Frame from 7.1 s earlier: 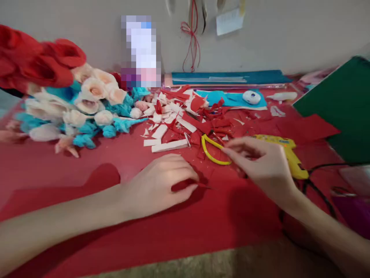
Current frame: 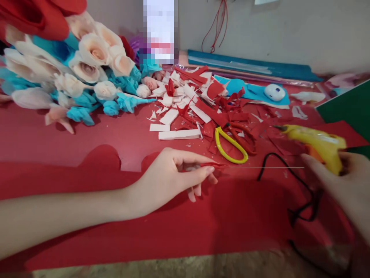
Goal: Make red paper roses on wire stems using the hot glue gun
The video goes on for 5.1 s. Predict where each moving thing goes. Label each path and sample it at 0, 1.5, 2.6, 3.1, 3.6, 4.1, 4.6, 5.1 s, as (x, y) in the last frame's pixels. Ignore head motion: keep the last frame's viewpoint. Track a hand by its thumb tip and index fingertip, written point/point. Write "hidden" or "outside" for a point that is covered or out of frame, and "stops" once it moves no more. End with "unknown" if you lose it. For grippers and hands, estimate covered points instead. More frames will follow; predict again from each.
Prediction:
red paper rose on wire stem: (215, 165) (222, 179) (225, 182) (221, 185) (221, 185) (222, 183) (220, 179) (222, 179)
left hand: (213, 169)/(217, 182) (216, 182)/(226, 187) (217, 185)/(226, 190) (218, 190)/(223, 201) (216, 188)/(221, 199) (216, 185)/(219, 194) (215, 186)/(223, 179) (219, 188)/(224, 172)

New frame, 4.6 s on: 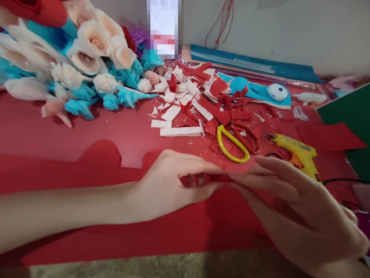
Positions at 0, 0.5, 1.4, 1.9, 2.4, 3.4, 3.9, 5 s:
red paper rose on wire stem: (224, 178) (227, 177) (222, 154) (220, 157) (221, 158) (215, 160) hidden (217, 126)
left hand: (219, 184)/(227, 177) (223, 186)/(228, 170) (229, 166)/(230, 162) (228, 168)/(223, 168) (226, 168)/(221, 168) (227, 175)/(232, 175) (197, 76)/(207, 74) (217, 162)/(218, 158)
right hand: (246, 182)/(239, 170) (246, 183)/(252, 164) (250, 150)/(245, 151) (242, 157)/(247, 162) (240, 153)/(236, 144) (235, 180)/(234, 184) (243, 153)/(245, 164) (233, 165)/(224, 179)

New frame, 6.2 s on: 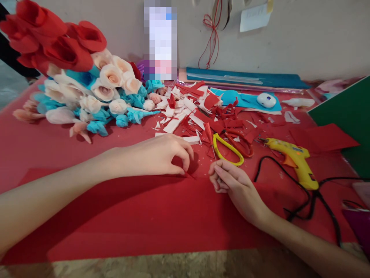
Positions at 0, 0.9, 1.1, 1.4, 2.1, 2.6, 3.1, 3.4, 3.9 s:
red paper rose on wire stem: (210, 137) (207, 149) (207, 151) (205, 156) (210, 181) (223, 173) (220, 178) (219, 181) (221, 182)
red paper petal: (187, 175) (201, 156) (202, 157) hidden hidden hidden hidden hidden hidden
left hand: (186, 169)/(184, 174) (196, 149)/(201, 152) (196, 152)/(204, 157) (205, 163)/(206, 160) (205, 179)/(212, 184) (213, 184)/(222, 150) (212, 182)/(226, 183) (207, 183)/(229, 178) (213, 184)/(237, 176)
right hand: (214, 167)/(212, 176) (218, 174)/(208, 178) (218, 175)/(208, 178) (218, 177)/(211, 180) (224, 183)/(219, 180) (231, 179)/(226, 176) (232, 184)/(227, 178) (234, 186)/(228, 181) (234, 184)/(228, 185)

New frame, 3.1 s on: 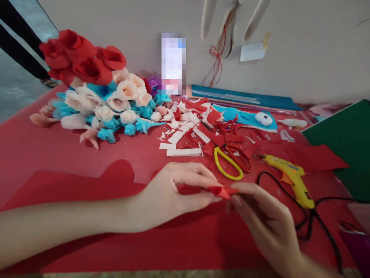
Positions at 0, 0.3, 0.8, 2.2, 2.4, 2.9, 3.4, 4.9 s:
red paper rose on wire stem: (223, 192) (222, 195) (223, 196) (214, 189) (216, 191) (223, 195) (224, 196) (223, 198)
left hand: (216, 195)/(229, 197) (212, 196)/(231, 193) (218, 198)/(239, 191) (213, 194)/(214, 197) (216, 198)/(221, 195) (219, 204)/(230, 207) (218, 203)/(229, 204) (219, 206)/(229, 214)
right hand: (233, 198)/(229, 192) (235, 200)/(230, 196) (235, 198)/(230, 199) (224, 201)/(220, 194) (225, 202)/(223, 197) (224, 206)/(221, 205) (223, 210)/(222, 208) (219, 214)/(228, 205)

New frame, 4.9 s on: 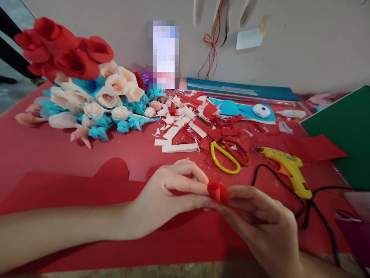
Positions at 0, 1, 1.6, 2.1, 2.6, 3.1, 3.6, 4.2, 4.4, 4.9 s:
red paper rose on wire stem: (217, 193) (217, 199) (216, 199) (216, 196) (214, 199) (215, 211) (218, 216) (217, 215) (221, 214) (215, 190)
left hand: (214, 201)/(223, 209) (216, 207)/(221, 215) (215, 208)/(219, 213) (214, 205)/(216, 213) (214, 207)/(213, 218) (213, 216)/(224, 210) (203, 214)/(214, 223) (201, 217)/(211, 225) (202, 209)/(210, 219) (195, 185)/(206, 190)
right hand: (214, 208)/(223, 199) (213, 213)/(218, 205) (212, 209)/(216, 202) (211, 214)/(213, 200) (219, 208)/(215, 202) (221, 221)/(215, 225) (226, 221)/(218, 223) (232, 219)/(221, 215) (262, 187)/(257, 187) (290, 172)/(294, 174)

